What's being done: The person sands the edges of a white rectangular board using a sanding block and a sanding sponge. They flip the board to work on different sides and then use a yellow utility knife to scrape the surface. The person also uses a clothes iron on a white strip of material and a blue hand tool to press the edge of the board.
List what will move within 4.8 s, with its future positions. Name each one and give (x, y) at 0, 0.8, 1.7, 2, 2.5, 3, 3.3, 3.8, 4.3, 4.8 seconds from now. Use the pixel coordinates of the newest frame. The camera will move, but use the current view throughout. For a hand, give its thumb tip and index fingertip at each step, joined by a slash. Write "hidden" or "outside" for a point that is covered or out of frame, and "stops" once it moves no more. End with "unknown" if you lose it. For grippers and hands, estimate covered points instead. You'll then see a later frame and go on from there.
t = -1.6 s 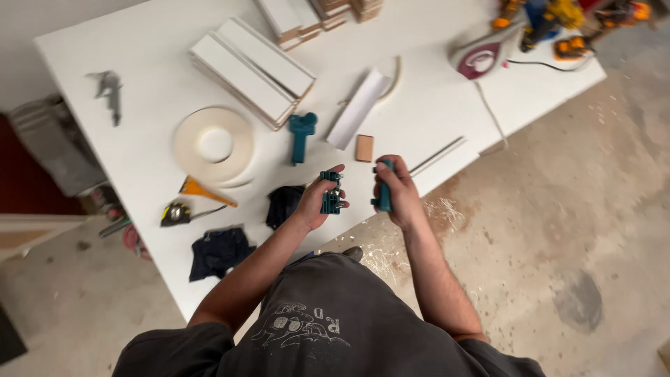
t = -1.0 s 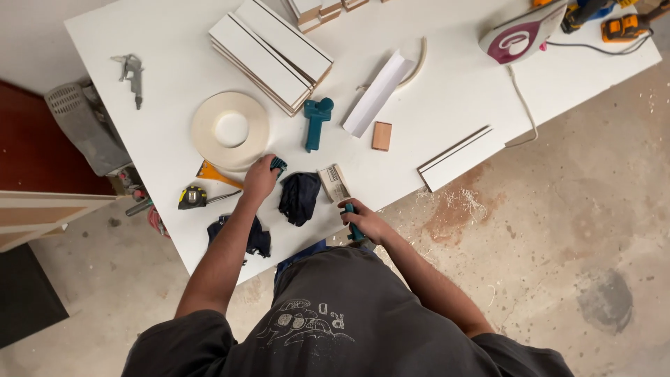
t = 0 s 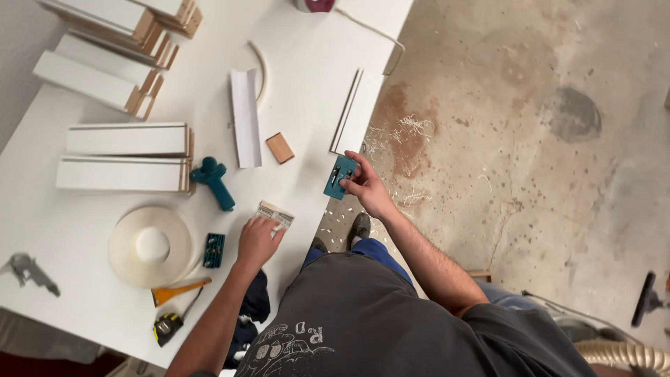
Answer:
white rectangular board: (356, 112) (358, 109) (358, 124) (358, 124) (359, 124) (361, 123) (363, 122) (363, 122) (358, 122) (339, 107)
teal edge trimmer half: (340, 177) (376, 177) (352, 177) (354, 174) (360, 160) (382, 107) (399, 75) (401, 152) (384, 200) (393, 210)
folded piece of sandpaper: (275, 216) (292, 206) stops
left hand: (283, 232)/(278, 224) (362, 106)/(354, 85) (362, 130)/(357, 109) (358, 126)/(358, 109) (358, 126)/(359, 110) (360, 126)/(363, 110) (362, 125)/(364, 109) (372, 136)/(363, 108) (363, 140)/(359, 109) (328, 101)/(332, 100)
right hand: (344, 184)/(350, 154) (370, 166)/(376, 161) (352, 169)/(356, 163) (354, 163)/(358, 159) (360, 148)/(364, 146) (380, 95)/(384, 97) (399, 62)/(402, 68) (394, 138)/(397, 147) (386, 187)/(387, 189) (395, 197)/(394, 197)

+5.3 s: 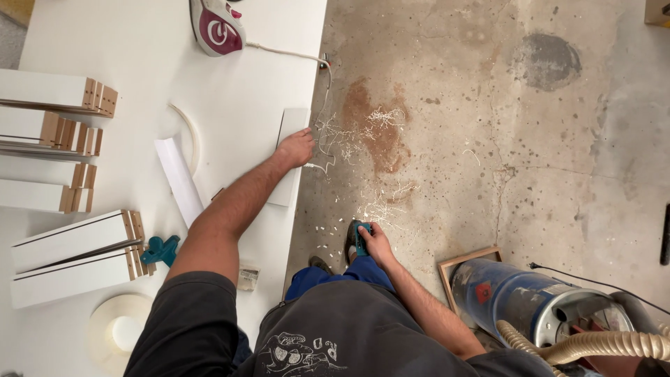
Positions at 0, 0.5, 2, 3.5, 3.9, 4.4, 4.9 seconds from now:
white rectangular board: (288, 157) (301, 160) (301, 168) (294, 157) (290, 162) stops
teal edge trimmer half: (362, 239) (343, 230) (302, 152) (319, 230) (209, 292) (180, 321) (185, 323)
small wooden sanding block: (218, 195) (218, 195) (218, 195) (218, 195) (218, 195) (227, 212) (257, 290)
left hand: (309, 154)/(306, 154) (300, 151)/(304, 133) (301, 163)/(297, 147) (313, 193)/(300, 180) (235, 281)/(223, 272) (231, 297)/(203, 292) (248, 271)/(231, 264)
right hand: (359, 227)/(360, 226) (343, 222)/(344, 219) (308, 151)/(313, 152) (326, 231)/(324, 211) (266, 251)/(266, 242) (226, 221)/(237, 210) (270, 294)/(265, 281)

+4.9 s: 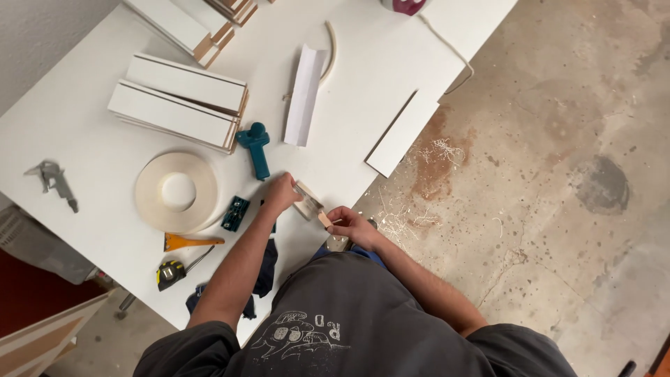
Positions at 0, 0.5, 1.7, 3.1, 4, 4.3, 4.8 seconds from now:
small wooden sanding block: (326, 220) (354, 192) (405, 198) (389, 192) (385, 185) (415, 169) (415, 170)
folded piece of sandpaper: (307, 201) (340, 192) (396, 189) (408, 173) (389, 180) (420, 164) (421, 165)
left hand: (304, 202)/(292, 187) (340, 197)/(339, 180) (406, 226)/(404, 197) (385, 191)/(388, 179) (388, 183)/(387, 180) (416, 176)/(410, 160) (416, 122)/(417, 101)
right hand: (329, 230)/(328, 217) (350, 206)/(357, 187) (384, 213)/(410, 183) (380, 201)/(392, 175) (382, 197)/(387, 176) (403, 179)/(416, 164) (405, 176)/(418, 167)

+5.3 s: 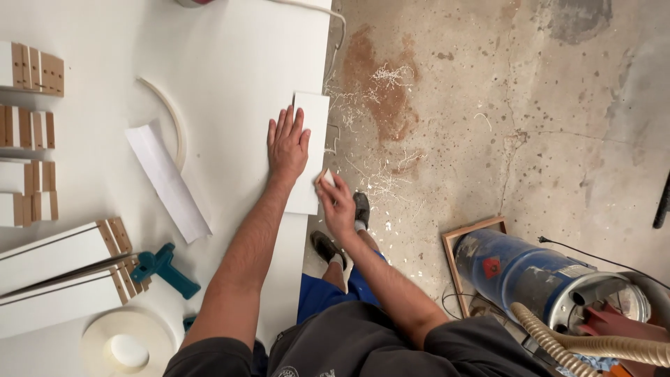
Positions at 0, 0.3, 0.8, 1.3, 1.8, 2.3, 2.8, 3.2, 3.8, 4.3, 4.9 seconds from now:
small wooden sanding block: (325, 182) (332, 114) (333, 130) (328, 135) (328, 153) (325, 177) (326, 176) (327, 133) (318, 199) (321, 171) (322, 90)
folded piece of sandpaper: (328, 179) (337, 111) (336, 128) (333, 133) (332, 150) (330, 174) (330, 172) (332, 130) (323, 199) (326, 168) (328, 86)
right hand: (319, 191)/(323, 178) (328, 123)/(331, 109) (327, 137)/(330, 123) (323, 142)/(325, 130) (322, 160)/(321, 149) (322, 187)/(319, 177) (322, 184)/(318, 174) (321, 142)/(319, 131) (316, 209)/(310, 201) (322, 166)/(315, 157) (320, 103)/(316, 92)

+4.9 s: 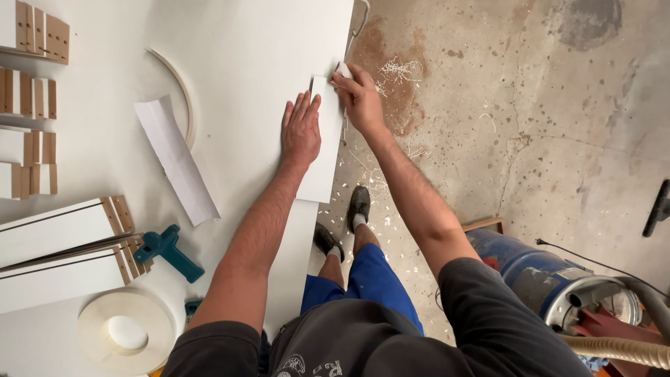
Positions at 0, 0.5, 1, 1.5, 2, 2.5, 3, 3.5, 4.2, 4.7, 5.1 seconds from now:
white rectangular board: (322, 139) (322, 140) (323, 139) (324, 141) (321, 141) (327, 142) (373, 218) (351, 189) (345, 194) (343, 208) (297, 165)
small wooden sanding block: (340, 74) (331, 185) (333, 153) (340, 84) (312, 174) (288, 249) stops
folded piece of sandpaper: (344, 71) (335, 183) (336, 151) (345, 81) (321, 169) (302, 242) stops
left hand: (318, 112)/(320, 95) (316, 112)/(318, 96) (318, 112)/(318, 96) (317, 114)/(319, 100) (316, 113)/(317, 98) (324, 118)/(317, 98) (381, 211)/(367, 195) (340, 166)/(337, 161) (318, 172)/(322, 157) (318, 189)/(327, 176) (263, 156)/(264, 143)
right hand: (336, 88)/(334, 76) (327, 195)/(322, 188) (332, 169)/(327, 160) (328, 83)/(324, 93) (287, 251)/(278, 253) (323, 194)/(329, 184) (459, 121)/(425, 123) (352, 248)/(372, 200) (381, 264)/(373, 271) (379, 243)/(372, 254) (348, 225)/(344, 223)

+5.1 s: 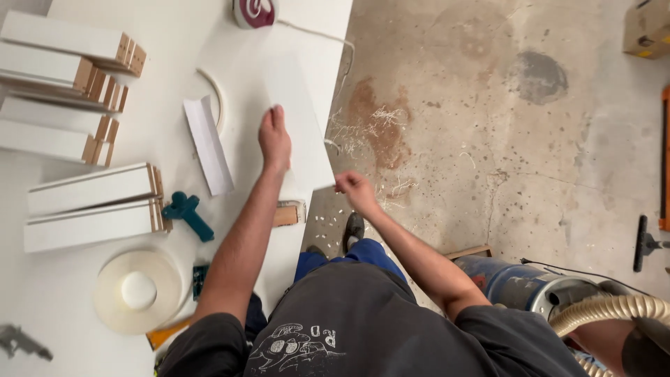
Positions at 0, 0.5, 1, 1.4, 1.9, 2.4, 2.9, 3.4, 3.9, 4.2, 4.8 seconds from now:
white rectangular board: (300, 124) (303, 125) (317, 127) (317, 128) stops
small wooden sanding block: (285, 216) (277, 216) (346, 183) (328, 172) (331, 150) (332, 149) (335, 117) (340, 88) (324, 166) (325, 161) (320, 163)
folded piece of sandpaper: (298, 210) (281, 201) (344, 185) (331, 169) (334, 146) (336, 146) (339, 114) (343, 85) (328, 162) stops
left hand: (278, 108)/(278, 108) (296, 109)/(287, 100) (321, 119)/(304, 102) (321, 123)/(313, 104) (321, 124)/(315, 110) (318, 123)/(316, 110) (318, 124)/(316, 112) (317, 124)/(317, 112) stops
right hand: (338, 178)/(335, 178) (281, 222)/(276, 215) (352, 180)/(352, 172) (323, 180)/(328, 165) (323, 157)/(325, 146) (322, 157)/(325, 144) (329, 124)/(332, 113) (335, 97)/(336, 85) (318, 171)/(314, 164) (321, 176)/(318, 168) (319, 170)/(315, 163)

